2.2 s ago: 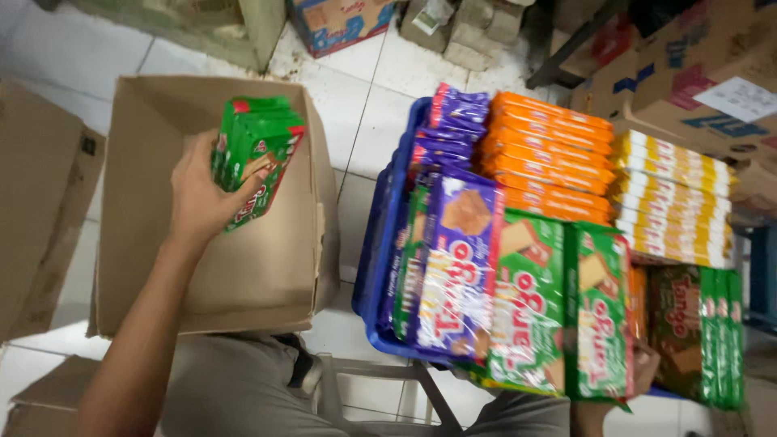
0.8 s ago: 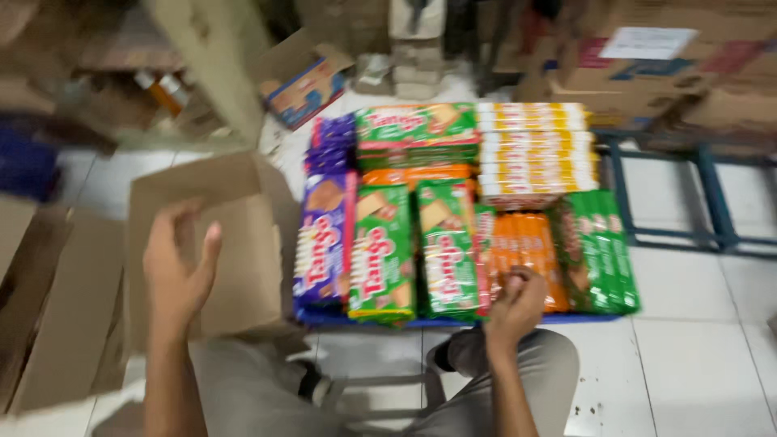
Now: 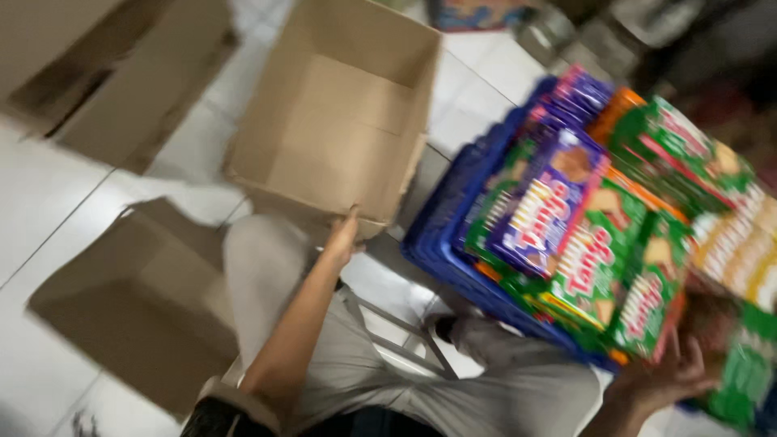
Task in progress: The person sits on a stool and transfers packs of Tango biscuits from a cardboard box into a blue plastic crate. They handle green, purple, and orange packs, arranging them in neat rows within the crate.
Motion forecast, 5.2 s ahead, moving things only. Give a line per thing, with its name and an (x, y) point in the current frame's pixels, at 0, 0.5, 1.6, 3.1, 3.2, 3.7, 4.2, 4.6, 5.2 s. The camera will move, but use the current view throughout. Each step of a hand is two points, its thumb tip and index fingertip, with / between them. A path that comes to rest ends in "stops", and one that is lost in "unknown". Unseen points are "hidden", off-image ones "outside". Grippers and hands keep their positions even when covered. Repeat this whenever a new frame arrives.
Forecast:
green Tango pack bunch: (651, 289) (657, 282) outside (758, 339) (756, 337) (754, 349) stops
green Tango pack bunch: (670, 300) (670, 300) (670, 300) (670, 300) (670, 300) (657, 294) (675, 299) (711, 343) (681, 379)
left hand: (358, 210)/(356, 217) (415, 248)/(401, 271) outside/(750, 425) (625, 363)/(643, 321) (625, 365)/(643, 320) (607, 354)/(635, 303) (633, 351)/(651, 303) (671, 377)/(655, 319) (601, 324)/(620, 356)
right hand: (693, 367)/(691, 345) (624, 313)/(623, 323) outside (671, 351)/(717, 345) (669, 347)/(717, 345) (666, 341)/(727, 348) outside (726, 412)/(692, 366) (736, 410)/(753, 391)

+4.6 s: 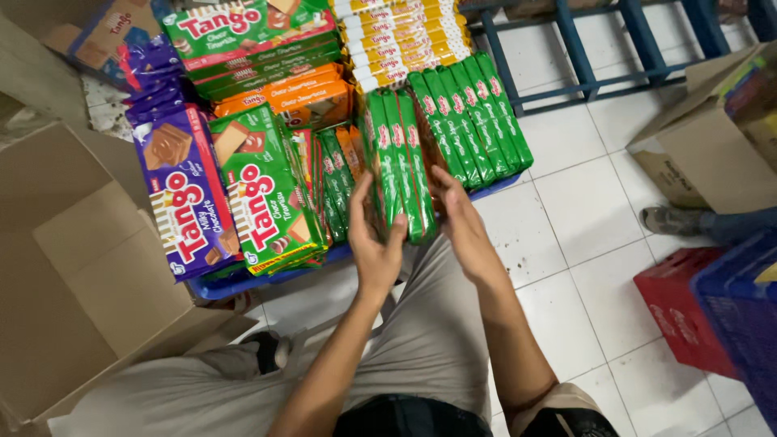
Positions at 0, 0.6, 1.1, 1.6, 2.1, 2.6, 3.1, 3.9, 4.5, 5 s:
green Tango pack bunch: (401, 164) (431, 201) (394, 167) (410, 129) (413, 146) stops
green Tango pack bunch: (263, 186) (263, 186) (263, 186) (263, 186) (263, 186) (263, 186) (263, 186) (291, 191) (427, 243) (364, 165)
left hand: (401, 219)/(370, 181) (350, 222)/(408, 217) (394, 219)/(402, 205) (390, 184)/(383, 164) (413, 167)/(388, 139) (420, 180)/(391, 149) (327, 263)/(273, 230) (360, 314)/(339, 260) (415, 293)/(367, 227) (383, 178)/(348, 172)
right hand: (461, 197)/(442, 175) (467, 188)/(486, 149) (389, 218)/(409, 143) (398, 190)/(416, 129) (460, 173)/(473, 131) (492, 176)/(516, 148) (428, 240)/(428, 216) (337, 230)/(349, 202) (447, 237)/(463, 169) (483, 159)/(495, 128)

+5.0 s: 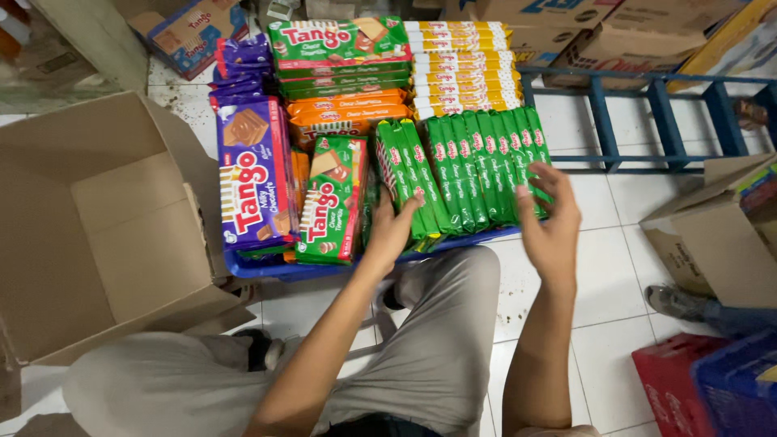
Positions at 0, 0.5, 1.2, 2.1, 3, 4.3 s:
green Tango pack bunch: (331, 199) (331, 199) (331, 199) (335, 188) (418, 303) (373, 186)
left hand: (425, 196)/(389, 186) (425, 205)/(393, 181) (428, 194)/(393, 159) (365, 221)/(321, 156) (426, 325)/(459, 323) (382, 193)/(351, 172)
right hand: (523, 195)/(538, 170) (477, 225)/(487, 199) (475, 221)/(485, 200) (476, 222)/(485, 201) (480, 285)/(432, 277) (462, 197)/(464, 171)

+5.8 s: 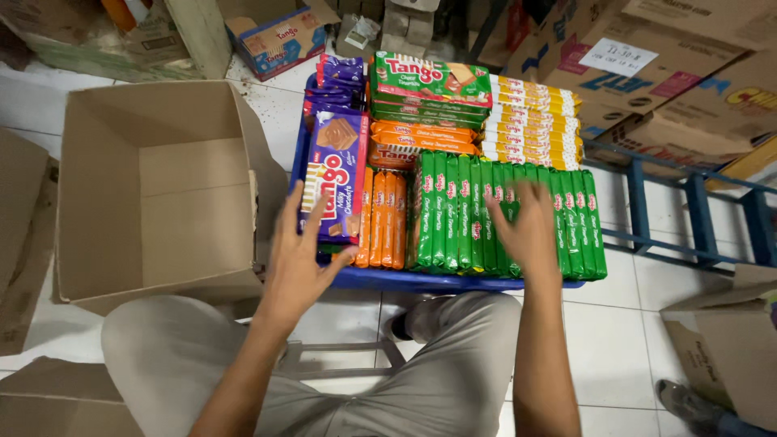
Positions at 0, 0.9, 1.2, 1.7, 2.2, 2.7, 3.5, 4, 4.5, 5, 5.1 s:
green Tango pack bunch: (431, 85) (444, 104) (439, 205) (415, 242) (405, 221) (399, 204) (398, 206) (401, 207) (392, 216) stops
left hand: (360, 254)/(326, 198) (359, 264)/(322, 226) (426, 274)/(376, 203) (399, 231)/(388, 206) (420, 237)/(376, 218) (410, 216)/(380, 195) (420, 225)/(381, 194) (425, 230)/(386, 201) (335, 250)/(274, 201) (358, 263)/(288, 203) (362, 256)/(293, 206)
right hand: (486, 207)/(504, 195) (451, 169)/(498, 123) (421, 264)/(479, 238) (428, 285)/(438, 252) (431, 313)/(437, 242) (499, 263)/(507, 236) (497, 254)/(504, 237) (497, 253)/(501, 237) (464, 246)/(468, 227) (298, 193)/(359, 152) (312, 190)/(368, 152)

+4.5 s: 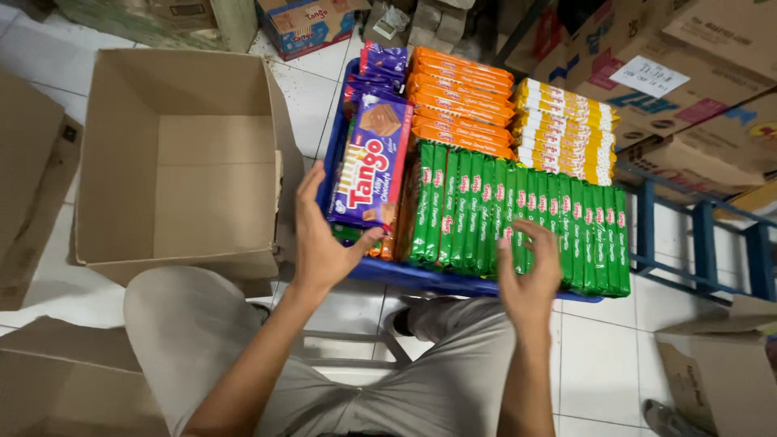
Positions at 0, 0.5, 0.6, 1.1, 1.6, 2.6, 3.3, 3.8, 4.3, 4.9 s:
purple Tango pack bunch: (370, 160) (386, 164) (389, 165) (493, 175) (592, 243) (616, 239) (618, 238) (618, 235) stops
green Tango pack bunch: (348, 232) (348, 232) (348, 232) (366, 190) (426, 183) (498, 206) stops
left hand: (384, 239)/(325, 183) (393, 254)/(331, 186) (397, 247)/(335, 190) (379, 251)/(351, 210) (422, 269)/(389, 210) (366, 134)/(371, 74) (377, 137)/(362, 75) (381, 163)/(377, 147) (376, 166)/(374, 162) (391, 177)/(389, 162)
right hand: (504, 248)/(510, 230) (346, 178)/(406, 142) (360, 176)/(416, 143) (482, 185)/(498, 172) (593, 265)/(604, 231) (618, 251)/(617, 229) stops

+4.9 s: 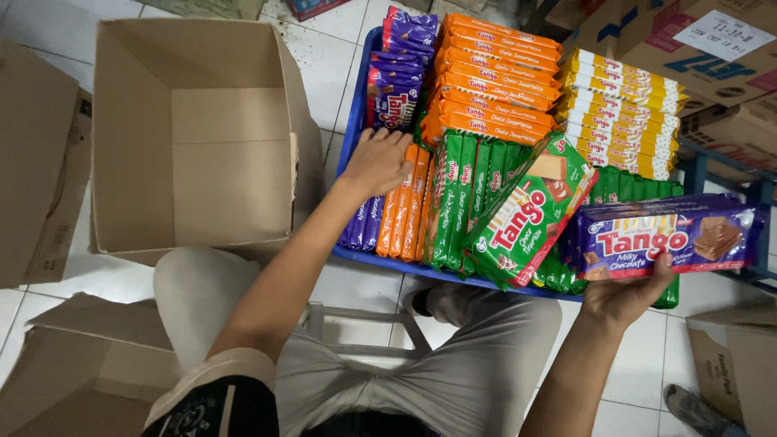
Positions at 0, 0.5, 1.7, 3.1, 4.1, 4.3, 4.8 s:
purple Tango pack bunch: (662, 239) (696, 230) (393, 124) (400, 181) (366, 149) (344, 205) (399, 167)
left hand: (412, 165)/(410, 146) (416, 172)/(413, 150) (389, 173)/(385, 173) (391, 196)/(385, 168) (299, 187)/(321, 142) (281, 182)/(327, 164) (364, 168)/(351, 130)
right hand: (666, 265)/(671, 233) (730, 266)/(726, 198) (388, 149)/(402, 99) (386, 174)/(435, 133) (559, 39)/(439, 60) (404, 187)/(386, 151) (387, 198)/(428, 140)

